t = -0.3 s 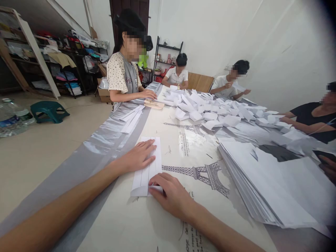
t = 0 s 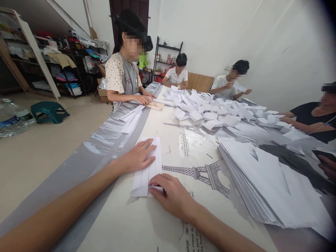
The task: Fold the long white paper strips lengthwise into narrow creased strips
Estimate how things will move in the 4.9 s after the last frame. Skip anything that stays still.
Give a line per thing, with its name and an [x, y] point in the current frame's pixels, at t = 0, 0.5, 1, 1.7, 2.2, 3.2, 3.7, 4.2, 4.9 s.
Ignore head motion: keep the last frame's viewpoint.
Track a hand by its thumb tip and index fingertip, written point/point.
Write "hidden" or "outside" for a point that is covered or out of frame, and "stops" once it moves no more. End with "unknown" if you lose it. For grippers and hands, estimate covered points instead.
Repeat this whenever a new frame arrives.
right hand: [154, 189]/[151, 190] [154, 189]/[151, 190] [151, 197]/[150, 190] [152, 194]/[151, 200] [153, 193]/[152, 196] [154, 193]/[156, 200] [161, 217]/[151, 202] [161, 216]/[149, 198] [159, 194]/[153, 189]

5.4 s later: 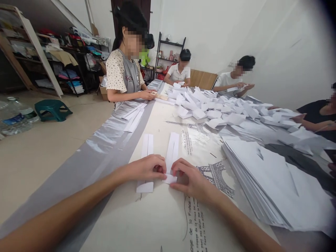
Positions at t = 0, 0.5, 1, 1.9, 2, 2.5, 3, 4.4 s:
left hand: [167, 178]/[160, 178] [167, 177]/[162, 179] [165, 176]/[162, 179] [172, 182]/[161, 176] [171, 182]/[164, 175] [173, 183]/[177, 171] [173, 179]/[177, 172] [172, 182]/[179, 169]
right hand: [172, 184]/[175, 179] [175, 183]/[180, 187] [177, 179]/[185, 185] [177, 178]/[182, 183] [177, 179]/[182, 183] [179, 179]/[184, 185] [182, 182]/[175, 180] [178, 189]/[174, 189]

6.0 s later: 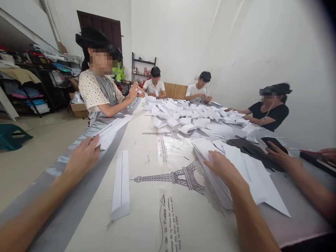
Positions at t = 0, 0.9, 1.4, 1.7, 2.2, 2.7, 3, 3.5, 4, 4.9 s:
narrow folded white paper strip: [109, 135] [109, 142] stops
long white paper sheet: [223, 168] [184, 172] [151, 187] [147, 182] [145, 184] [144, 184] [145, 185] [152, 194] stops
left hand: [99, 146]/[100, 136] [146, 174]/[149, 155] [145, 169]/[141, 180] [139, 161]/[142, 174] [140, 163]/[140, 175] [138, 162]/[142, 168] [139, 162]/[145, 169] [139, 162]/[146, 164] [135, 159]/[141, 162] [137, 160]/[139, 159]
right hand: [206, 161]/[207, 155] [195, 149]/[191, 140] [157, 175]/[153, 162] [154, 182]/[144, 169] [151, 192]/[137, 180] [146, 184]/[144, 190] [146, 183]/[152, 194] [147, 182]/[146, 188] [148, 182]/[148, 190] [148, 185]/[150, 190]

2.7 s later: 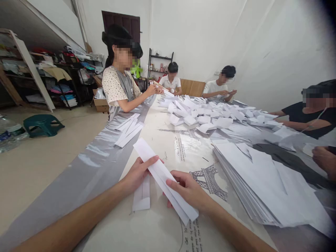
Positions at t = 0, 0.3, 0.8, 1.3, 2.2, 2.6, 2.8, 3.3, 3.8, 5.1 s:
long white paper sheet: [164, 178] [165, 180] [172, 190] [174, 190] [174, 191] [175, 192] [175, 194] [176, 196] [177, 196] [179, 203]
left hand: [159, 156]/[161, 163] [159, 157]/[164, 165] [160, 157]/[165, 159] [156, 154]/[160, 157] [157, 155]/[158, 154] [157, 156]/[157, 159] [157, 159]/[156, 163] [156, 163]/[154, 164] [157, 163]/[153, 166] [156, 170]/[155, 174]
right hand: [167, 179]/[163, 185] [166, 178]/[172, 190] [167, 177]/[166, 183] [168, 177]/[167, 185] [168, 180]/[169, 185] [168, 184]/[171, 188] [168, 184]/[172, 191] [168, 186]/[172, 191] [168, 186]/[173, 192] [169, 196]/[173, 198]

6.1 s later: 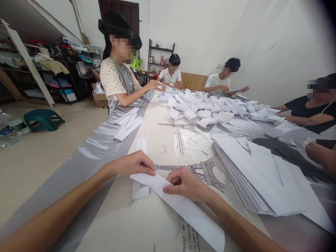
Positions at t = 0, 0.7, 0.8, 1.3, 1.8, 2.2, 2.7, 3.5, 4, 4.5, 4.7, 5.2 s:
long white paper sheet: [175, 200] [176, 200] [173, 196] [173, 196] [167, 184] [162, 179] [157, 172] [155, 167] [156, 159] [149, 158] stops
left hand: [155, 175]/[153, 179] [159, 180]/[153, 184] [157, 177]/[151, 183] [157, 179]/[152, 185] [154, 171]/[150, 176] [151, 167]/[146, 173] [145, 162]/[140, 168] [144, 158]/[136, 164] [143, 154]/[142, 159] [142, 155]/[140, 161] [144, 154]/[142, 159] [152, 155]/[147, 161]
right hand: [166, 192]/[174, 194] [164, 191]/[174, 194] [165, 190]/[177, 195] [167, 185]/[171, 192] [172, 179]/[173, 186] [176, 178]/[177, 184] [181, 170]/[183, 178] [181, 165]/[180, 170] [182, 153]/[181, 157] [172, 147]/[171, 149] [173, 144]/[171, 147] [177, 142]/[175, 147]

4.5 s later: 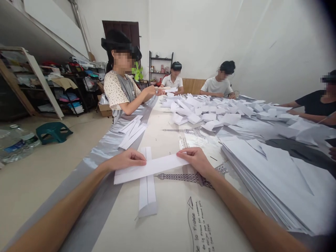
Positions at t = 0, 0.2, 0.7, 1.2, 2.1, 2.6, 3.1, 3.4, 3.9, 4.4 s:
long white paper sheet: [154, 167] [155, 166] [155, 169] [155, 171] [154, 173] [156, 173] [154, 163] [157, 165] [158, 165] [170, 149]
left hand: [147, 165]/[145, 170] [149, 163]/[147, 169] [158, 164]/[152, 170] [157, 165]/[153, 172] [156, 167]/[153, 175] [157, 167]/[155, 175] [156, 156]/[153, 164] [158, 157]/[150, 166] [161, 154]/[149, 162] [151, 151]/[145, 161]
right hand: [178, 154]/[177, 156] [179, 151]/[178, 154] [183, 148]/[181, 154] [185, 153]/[185, 160] [180, 157]/[179, 163] [176, 157]/[174, 159] [165, 147]/[163, 149] [159, 151]/[159, 151] [163, 148]/[163, 144] [177, 138]/[182, 137]

